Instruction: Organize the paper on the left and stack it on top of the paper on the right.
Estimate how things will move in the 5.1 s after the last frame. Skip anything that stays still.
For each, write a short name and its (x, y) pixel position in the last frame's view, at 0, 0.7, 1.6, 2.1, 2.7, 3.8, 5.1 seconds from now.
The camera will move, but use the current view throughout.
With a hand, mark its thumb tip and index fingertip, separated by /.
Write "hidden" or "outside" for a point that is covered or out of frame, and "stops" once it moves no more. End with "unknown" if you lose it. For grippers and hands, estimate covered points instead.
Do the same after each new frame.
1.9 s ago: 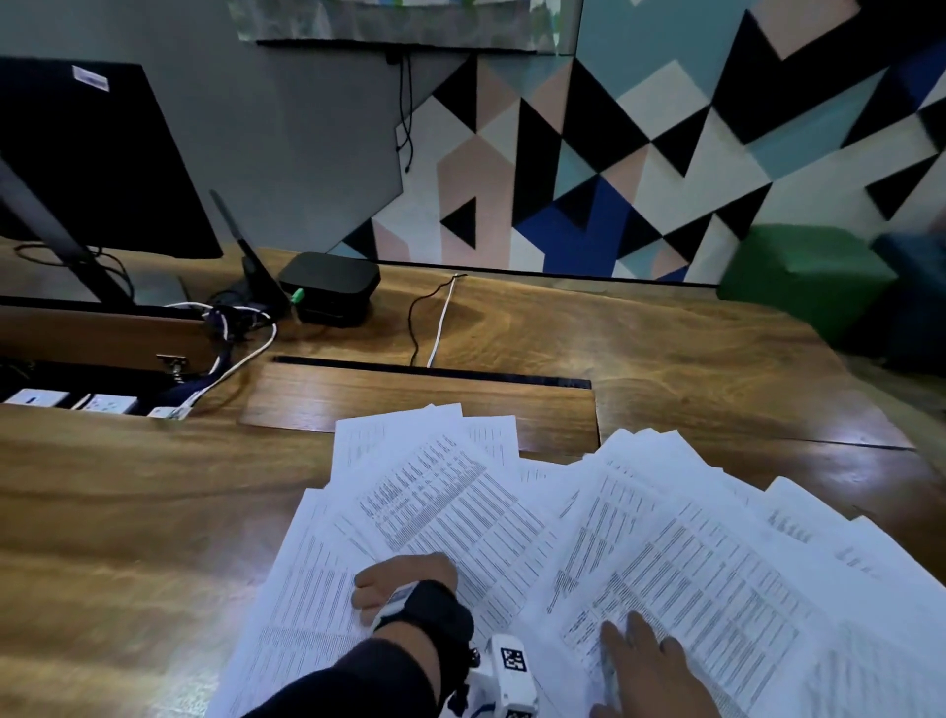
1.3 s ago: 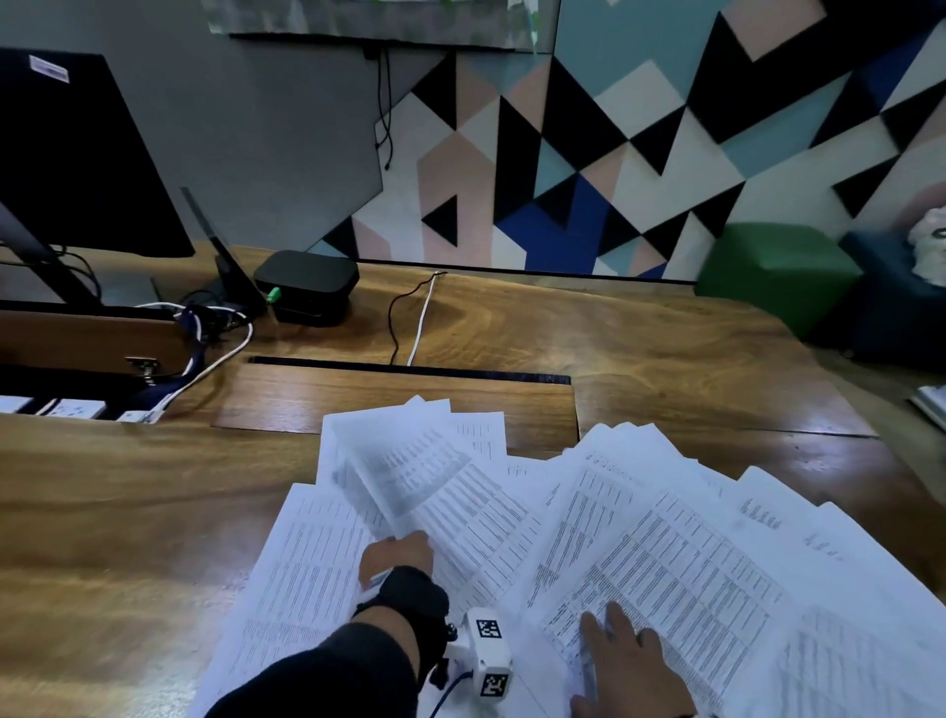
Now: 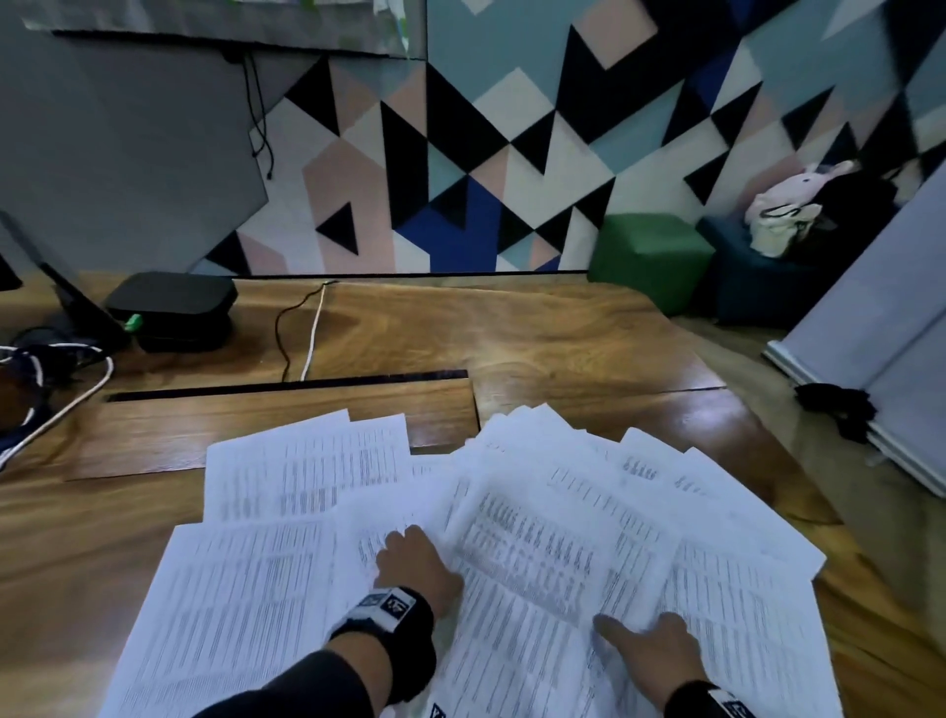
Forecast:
stack of printed paper sheets: (525, 592) (520, 562) (532, 554) (490, 577) (464, 586) stops
left hand: (458, 575)/(423, 544) (476, 593)/(481, 585) (481, 572)/(489, 569) (256, 632)/(137, 639) (211, 631)/(207, 625) (409, 562)/(382, 542) (247, 486)/(256, 484)
right hand: (590, 616)/(639, 633) (555, 617)/(558, 626) (535, 591)/(549, 597) (553, 625)/(560, 622) (549, 628)/(565, 623) (511, 628)/(526, 624) (538, 630)/(558, 627)

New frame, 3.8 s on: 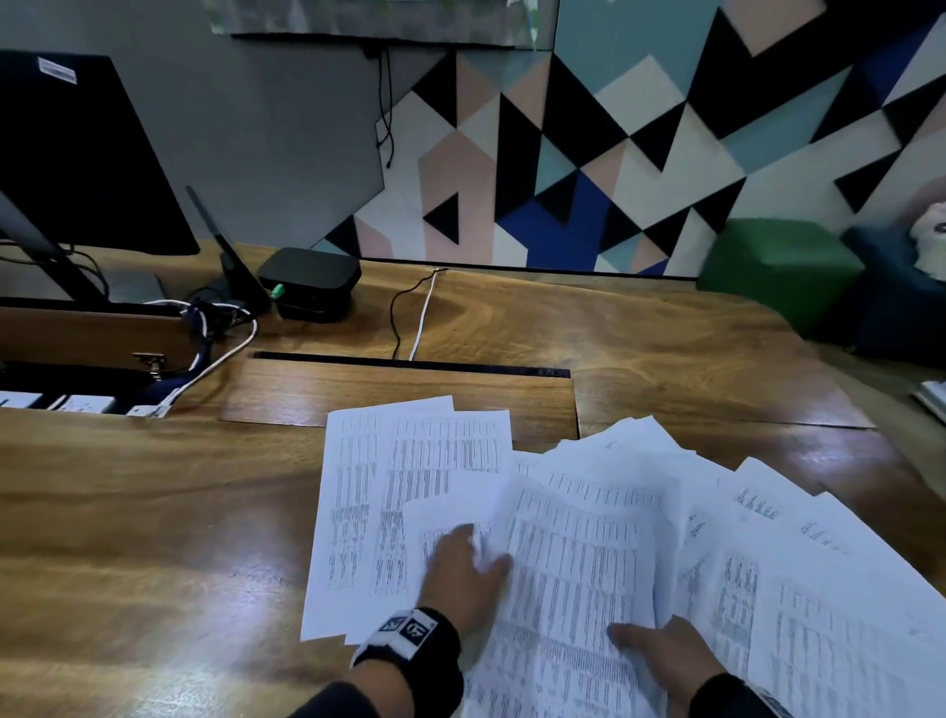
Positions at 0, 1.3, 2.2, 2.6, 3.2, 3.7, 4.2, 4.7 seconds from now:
stack of printed paper sheets: (562, 585) (568, 591) (544, 607) (559, 608) (547, 610) (507, 579) (473, 578) (472, 591)
left hand: (504, 551)/(476, 526) (371, 451)/(378, 451) (464, 598)/(469, 603) (431, 584)/(380, 575) (460, 585)/(451, 574) (419, 587)/(424, 571) (376, 596)/(388, 582) (397, 614)/(391, 604)
right hand: (602, 641)/(615, 641) (631, 650)/(654, 654) (644, 570)/(644, 610) (627, 646)/(649, 654) (617, 651)/(617, 650) (579, 635)/(586, 637) (633, 541)/(611, 557) (598, 533)/(591, 547)

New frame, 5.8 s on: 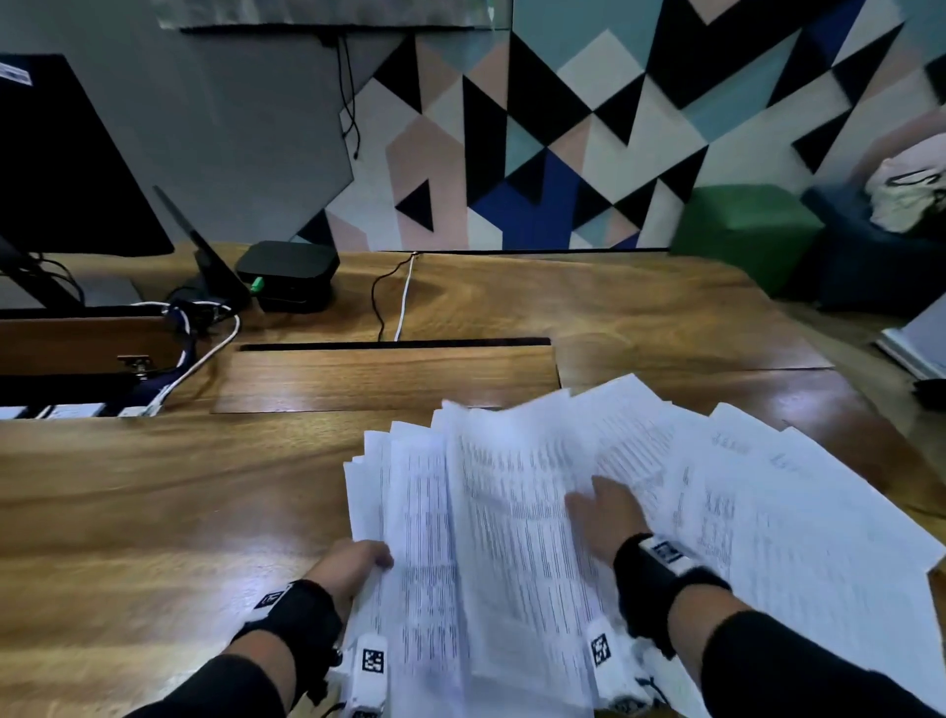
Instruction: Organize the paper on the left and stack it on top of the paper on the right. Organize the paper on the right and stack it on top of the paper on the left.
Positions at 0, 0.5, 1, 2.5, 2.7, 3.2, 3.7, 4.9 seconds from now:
stack of printed paper sheets: (480, 551) (472, 565) (473, 545) (532, 562) (534, 562) (533, 560) (538, 556) (449, 562)
loose printed paper sheets: (791, 540) (791, 540) (791, 540) (765, 581) (758, 574) (756, 516) (781, 523) (702, 513)
left hand: (392, 570)/(395, 562) (417, 562)/(413, 557) (412, 570)/(420, 555) (473, 546)/(460, 556) (474, 547)/(461, 555) (472, 549)/(467, 548) (459, 547)/(466, 553) (389, 556)/(382, 550)
right hand: (576, 493)/(579, 496) (525, 533)/(530, 548) (529, 545)/(529, 534) (752, 614)/(850, 660) (778, 622)/(809, 636) (768, 520)/(767, 507) (594, 556)/(604, 540) (745, 547)/(787, 536)

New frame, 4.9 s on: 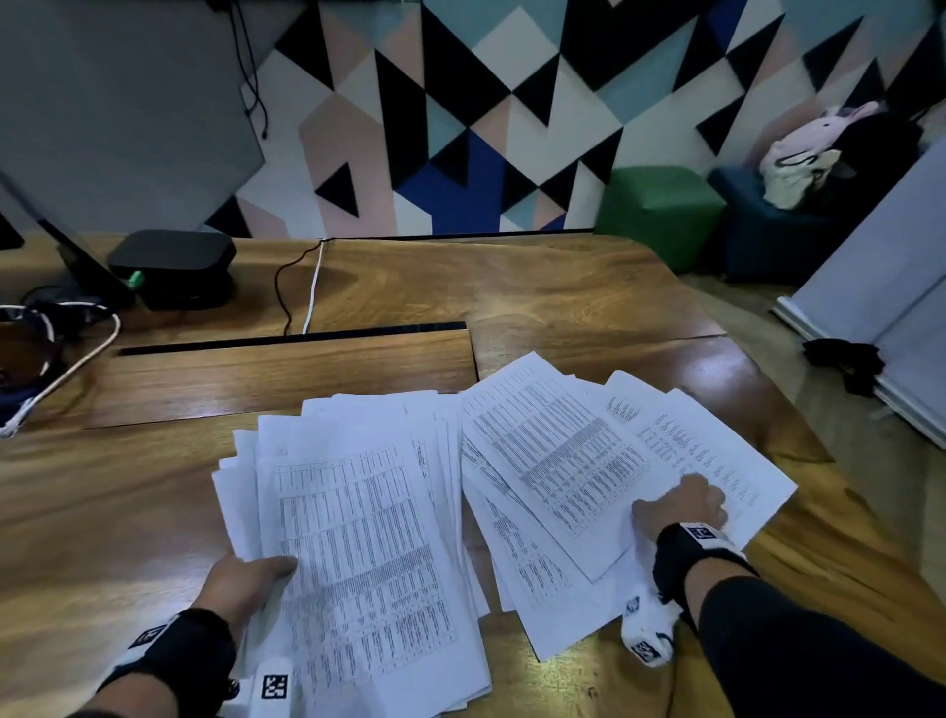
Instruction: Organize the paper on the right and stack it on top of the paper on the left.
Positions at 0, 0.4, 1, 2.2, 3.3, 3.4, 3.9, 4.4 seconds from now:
stack of printed paper sheets: (362, 560) (361, 572) (364, 560) (373, 542) (357, 531) (356, 533) (366, 535) (366, 535)
loose printed paper sheets: (606, 481) (587, 486) (590, 490) (632, 487) (614, 488) (613, 489) (561, 508) (554, 503)
left hand: (294, 563)/(289, 557) (293, 565)/(289, 552) (295, 561)/(287, 561) (297, 519)/(309, 532) (295, 559)/(285, 560) (294, 558)/(284, 558) (301, 556)/(295, 553) (300, 555)/(294, 556)
right hand: (645, 508)/(682, 494) (616, 497)/(647, 496) (547, 538)/(617, 500) (424, 542)/(440, 554) (620, 542)/(648, 562) (631, 550)/(649, 559) (574, 549)/(627, 547) (579, 542)/(591, 542)

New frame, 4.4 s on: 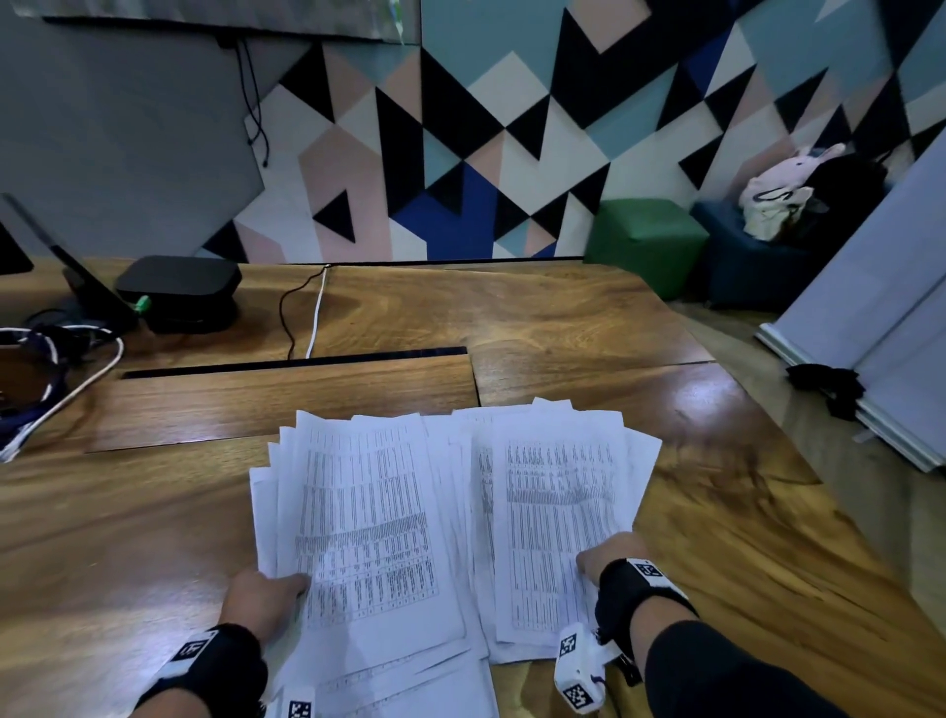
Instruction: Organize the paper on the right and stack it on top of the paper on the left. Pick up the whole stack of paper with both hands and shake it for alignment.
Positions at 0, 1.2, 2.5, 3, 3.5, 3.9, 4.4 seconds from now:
stack of printed paper sheets: (372, 560) (369, 559) (413, 448) (439, 426) (424, 436) (430, 444) (424, 451)
loose printed paper sheets: (559, 526) (558, 442) hidden hidden hidden hidden hidden
left hand: (307, 579)/(300, 581) (303, 586)/(301, 579) (325, 503)/(329, 486) (364, 500)/(347, 490) (358, 515)/(344, 495) (357, 508)/(346, 475) (369, 512)/(371, 500)
right hand: (582, 564)/(595, 565) (580, 472)/(581, 461) (480, 475)/(478, 454) (472, 498)/(472, 534) (472, 507)/(473, 497) (486, 502)/(489, 479) (484, 526)/(478, 518)

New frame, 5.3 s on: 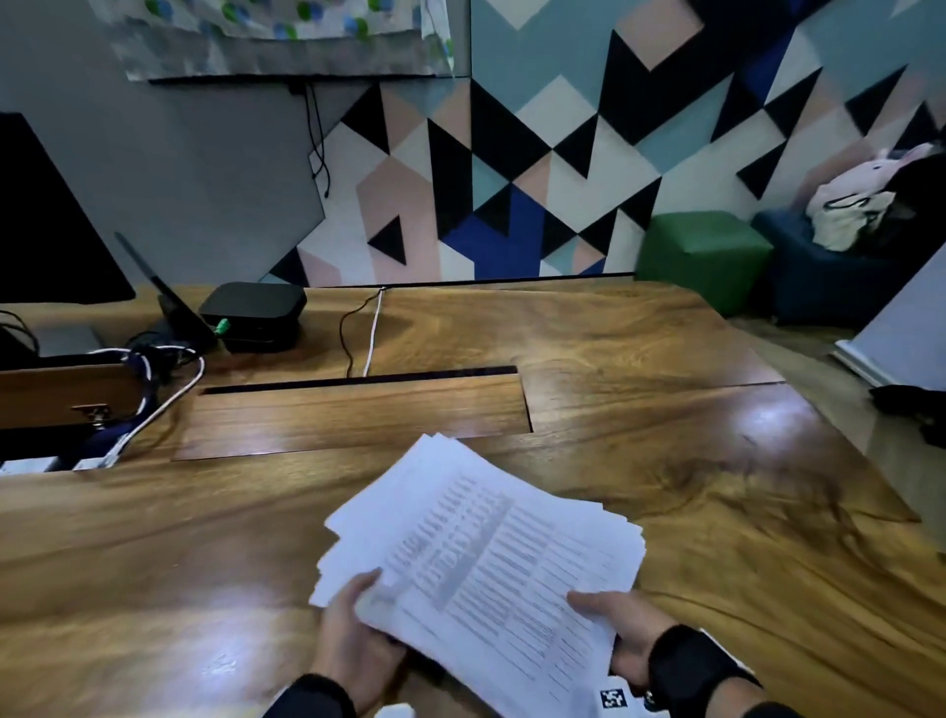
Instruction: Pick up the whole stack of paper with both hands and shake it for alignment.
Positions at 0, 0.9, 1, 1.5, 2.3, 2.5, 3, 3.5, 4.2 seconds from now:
stack of printed paper sheets: (485, 563) (469, 474) (469, 454) (479, 509) (463, 515) (475, 502) (480, 443) (472, 466) (477, 486)
left hand: (396, 574)/(420, 565) (358, 530)/(362, 522) (354, 527)/(359, 512) (361, 515)/(355, 488) (379, 488)/(325, 411) (433, 476)/(437, 452) (411, 460)/(413, 439) (395, 483)/(402, 471) (405, 490)/(405, 483)
right hand: (566, 608)/(550, 590) (590, 501)/(589, 502) (599, 491)/(600, 489) (608, 507)/(611, 496) (589, 499)/(587, 509) (577, 461)/(563, 465) (555, 446)/(551, 427) (543, 468)/(537, 449) (545, 496)/(545, 476)

